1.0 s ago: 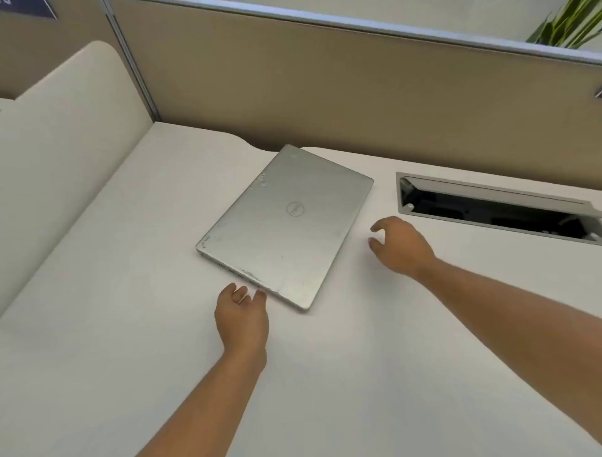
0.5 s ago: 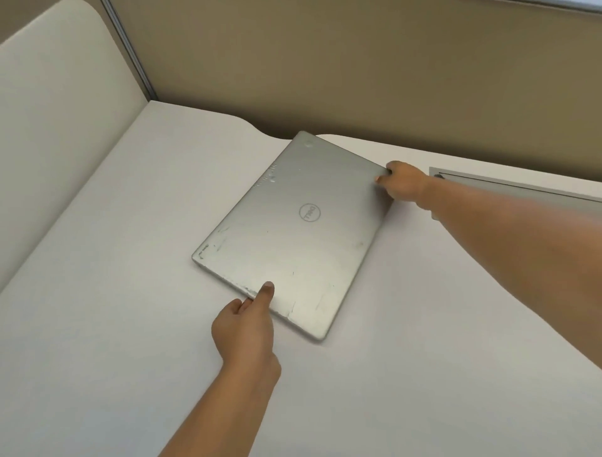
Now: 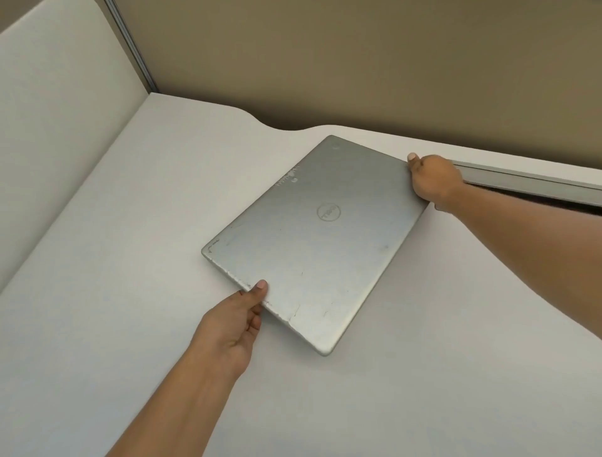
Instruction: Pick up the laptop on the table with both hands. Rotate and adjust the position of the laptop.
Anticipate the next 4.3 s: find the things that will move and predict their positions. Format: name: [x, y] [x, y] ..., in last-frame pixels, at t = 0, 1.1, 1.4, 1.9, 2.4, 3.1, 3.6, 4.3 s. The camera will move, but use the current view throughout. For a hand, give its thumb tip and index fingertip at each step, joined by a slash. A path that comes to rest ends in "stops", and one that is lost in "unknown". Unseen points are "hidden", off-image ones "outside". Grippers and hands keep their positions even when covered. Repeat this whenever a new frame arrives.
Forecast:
silver Dell laptop: [318, 234] outside outside outside outside outside outside outside
left hand: [269, 287]/[261, 286] outside outside outside/[279, 443] outside/[277, 437] [303, 431]/[272, 393] [301, 437]/[274, 388] [299, 440]/[266, 420]
right hand: [414, 152]/[421, 175] [573, 418]/outside [550, 427]/[558, 439] [515, 390]/[532, 369] [518, 392]/[537, 384] outside outside outside/[565, 451]

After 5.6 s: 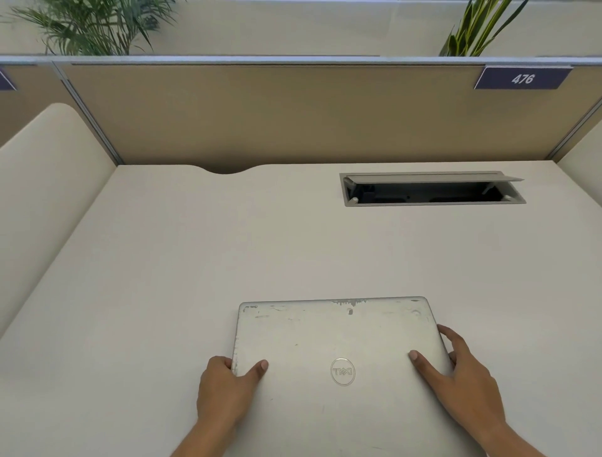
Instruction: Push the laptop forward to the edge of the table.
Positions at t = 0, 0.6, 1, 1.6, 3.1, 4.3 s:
silver Dell laptop: [342, 380] [328, 289] [319, 254] stops
left hand: [263, 360]/[237, 368] [262, 275]/[247, 287] [260, 239]/[238, 251] [261, 239]/[241, 252] [256, 244]/[236, 248] [289, 240]/[283, 222]
right hand: [415, 353]/[436, 326] [386, 261]/[409, 260] [369, 228]/[393, 231] [366, 229]/[389, 233] [371, 233]/[394, 236] [349, 236]/[350, 219]

